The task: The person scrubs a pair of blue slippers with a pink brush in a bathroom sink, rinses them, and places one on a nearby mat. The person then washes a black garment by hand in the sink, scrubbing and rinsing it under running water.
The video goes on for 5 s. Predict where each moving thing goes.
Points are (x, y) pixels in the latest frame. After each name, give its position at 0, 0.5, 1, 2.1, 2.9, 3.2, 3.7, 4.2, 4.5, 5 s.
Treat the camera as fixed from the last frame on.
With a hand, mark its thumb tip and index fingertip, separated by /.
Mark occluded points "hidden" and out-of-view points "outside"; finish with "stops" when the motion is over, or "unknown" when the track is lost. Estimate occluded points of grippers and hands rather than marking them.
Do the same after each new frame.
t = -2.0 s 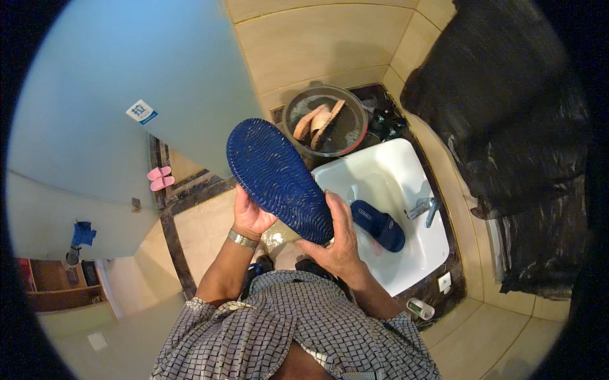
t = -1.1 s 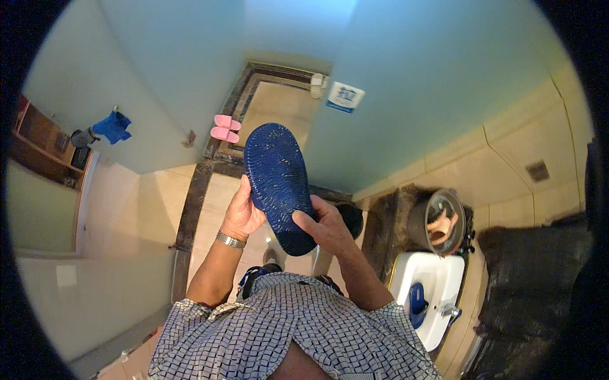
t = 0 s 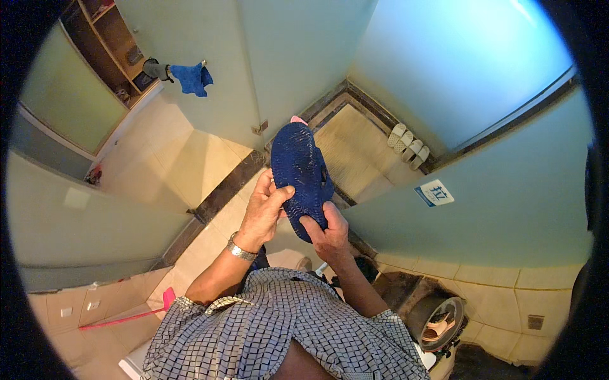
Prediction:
blue slipper: (301, 180) (258, 142) (263, 128) (270, 125) (262, 127) (260, 125) (260, 123) (271, 127) (277, 137) (275, 141)
left hand: (290, 188)/(287, 171) (241, 143)/(247, 143) (248, 128)/(257, 122) (248, 122)/(264, 110) (242, 128)/(256, 113) (241, 127)/(256, 112) (242, 124)/(257, 112) (252, 133)/(261, 116) (258, 140)/(266, 121) (255, 142)/(261, 119)
right hand: (305, 218)/(314, 211) (257, 175)/(271, 166) (261, 159)/(270, 149) (265, 161)/(275, 148) (258, 165)/(270, 150) (257, 164)/(267, 146) (257, 160)/(266, 143) (262, 155)/(290, 134) (277, 143)/(292, 129) (272, 152)/(286, 135)

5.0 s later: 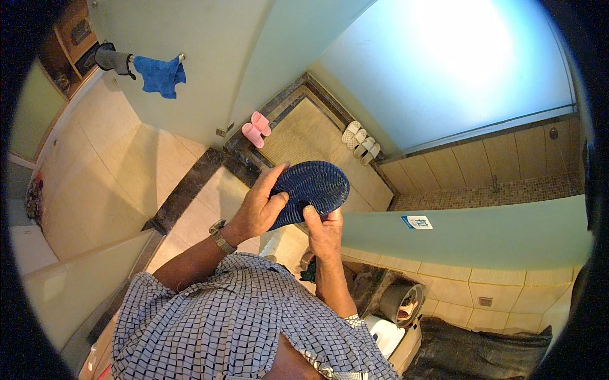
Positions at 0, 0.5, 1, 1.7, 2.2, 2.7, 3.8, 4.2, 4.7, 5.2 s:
blue slipper: (304, 193) (299, 195) (299, 191) (300, 188) (303, 191) (296, 190) (312, 187) (330, 180) (331, 178) (326, 173)
left hand: (280, 192)/(284, 163) (271, 199)/(276, 164) (276, 197)/(276, 163) (285, 199)/(278, 160) (286, 202)/(275, 160) (282, 200)/(277, 167) (301, 193)/(300, 161) (326, 192)/(317, 151) (330, 186)/(326, 154) (324, 185)/(316, 147)
right hand: (304, 206)/(314, 186) (297, 211)/(307, 189) (308, 205)/(317, 183) (312, 206)/(316, 185) (301, 208)/(310, 186) (298, 207)/(305, 187) (328, 200)/(322, 185) (340, 191)/(334, 176) (335, 191)/(333, 175) (333, 185)/(329, 168)

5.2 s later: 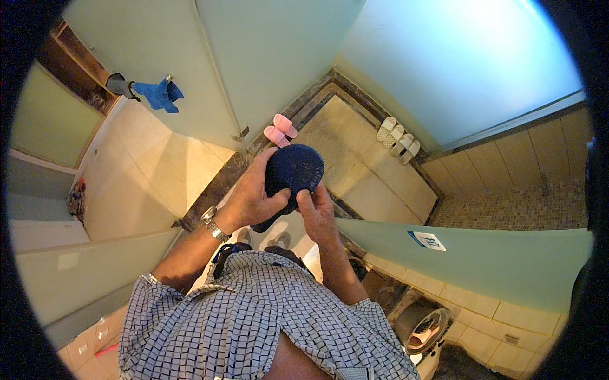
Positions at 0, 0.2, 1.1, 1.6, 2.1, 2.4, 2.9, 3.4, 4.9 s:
blue slipper: (289, 178) (291, 177) (311, 168) (310, 128) (319, 115) (305, 116) (288, 83) (366, 69) (386, 107)
left hand: (284, 192)/(274, 149) (288, 192)/(277, 148) (309, 178)/(307, 140) (307, 134)/(314, 107) (308, 127)/(307, 85) (295, 129)/(297, 101) (282, 101)/(289, 85) (355, 90)/(350, 68) (363, 100)/(364, 94)
right hand: (299, 192)/(299, 172) (300, 191)/(301, 171) (322, 179)/(322, 161) (322, 141)/(324, 132) (318, 131)/(332, 120) (298, 129)/(309, 123) (283, 97)/(295, 87) (363, 77)/(367, 76) (379, 116)/(377, 115)

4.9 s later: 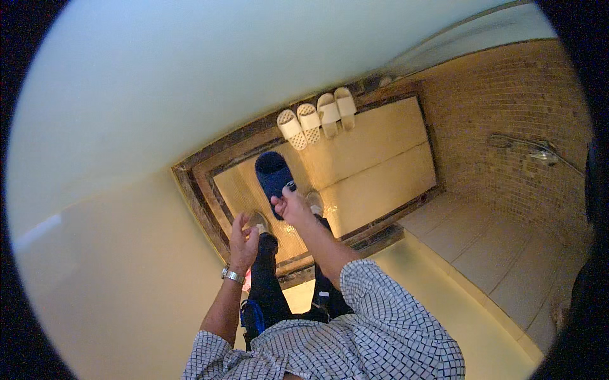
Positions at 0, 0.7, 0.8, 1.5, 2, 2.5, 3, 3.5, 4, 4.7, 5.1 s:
blue slipper: (276, 181) (275, 143) (273, 140) (279, 142) (279, 142) (279, 142) (279, 142) (279, 142) hidden hidden hidden
left hand: (256, 230)/(241, 212) (250, 232)/(239, 219) (249, 232)/(238, 219) (278, 229)/(276, 220) (321, 264)/(322, 259) (361, 332)/(363, 327) (362, 362)/(366, 357) (415, 355)/(418, 351) (463, 323)/(463, 320) (455, 292)/(454, 288) (455, 294)/(459, 288)
right hand: (284, 185)/(280, 189) (280, 150)/(275, 151) (279, 147)/(274, 148) (284, 196)/(283, 202) (341, 274)/(333, 277) (343, 327)/(338, 325) (363, 335)/(363, 329) (391, 358)/(388, 354) (415, 353)/(413, 350) (451, 337)/(451, 335) (455, 316)/(457, 314)

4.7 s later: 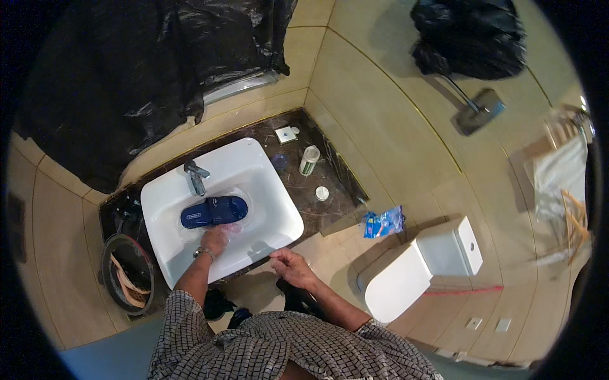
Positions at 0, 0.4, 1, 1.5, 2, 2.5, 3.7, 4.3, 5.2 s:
blue slipper: (214, 212) (214, 212) (223, 210) (232, 214) (219, 212) (220, 213) (145, 233) (141, 250) (137, 265)
pink scrub brush: (228, 229) (221, 221) (219, 223) hidden hidden hidden (211, 219) stops
left hand: (221, 233)/(220, 231) (212, 246)/(206, 236) (212, 225)/(212, 226) (215, 228)/(211, 230) (190, 282)/(188, 278) (232, 342)/(214, 344) (244, 346)/(239, 348) (262, 349)/(257, 350) (151, 318)/(145, 309)
right hand: (271, 260)/(272, 256) (255, 229)/(255, 218) (256, 195)/(269, 189) (259, 204)/(262, 198) (256, 224)/(252, 209) (251, 216)/(248, 196) (153, 229)/(154, 220) (147, 255)/(137, 236) (105, 230)/(102, 227)

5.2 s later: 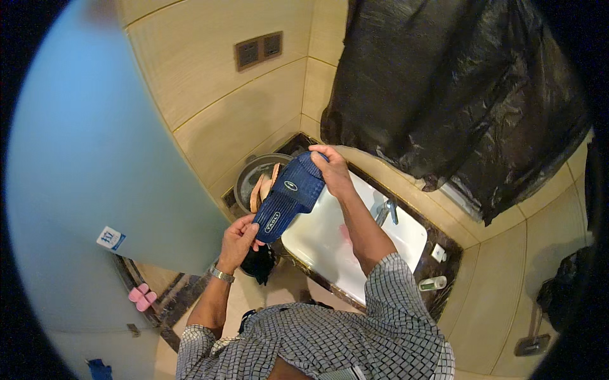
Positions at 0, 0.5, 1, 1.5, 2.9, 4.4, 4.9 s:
blue slipper: (290, 195) (275, 199) (282, 193) (277, 198) (273, 196) (267, 200) (267, 200)
black garment: (259, 265) (259, 265) (259, 265) (259, 265) (259, 265) (242, 259) (230, 275)
left hand: (254, 225)/(255, 215) (271, 210)/(264, 204) (269, 203)/(265, 196) (262, 224)/(256, 213) (209, 311)/(206, 306) (230, 326)/(229, 324) (224, 276)/(236, 278)
right hand: (310, 156)/(307, 150) (273, 189)/(279, 178) (265, 195)/(264, 195) (272, 191)/(275, 188) (280, 215)/(288, 193) (256, 270)/(256, 269) (236, 315)/(235, 314)

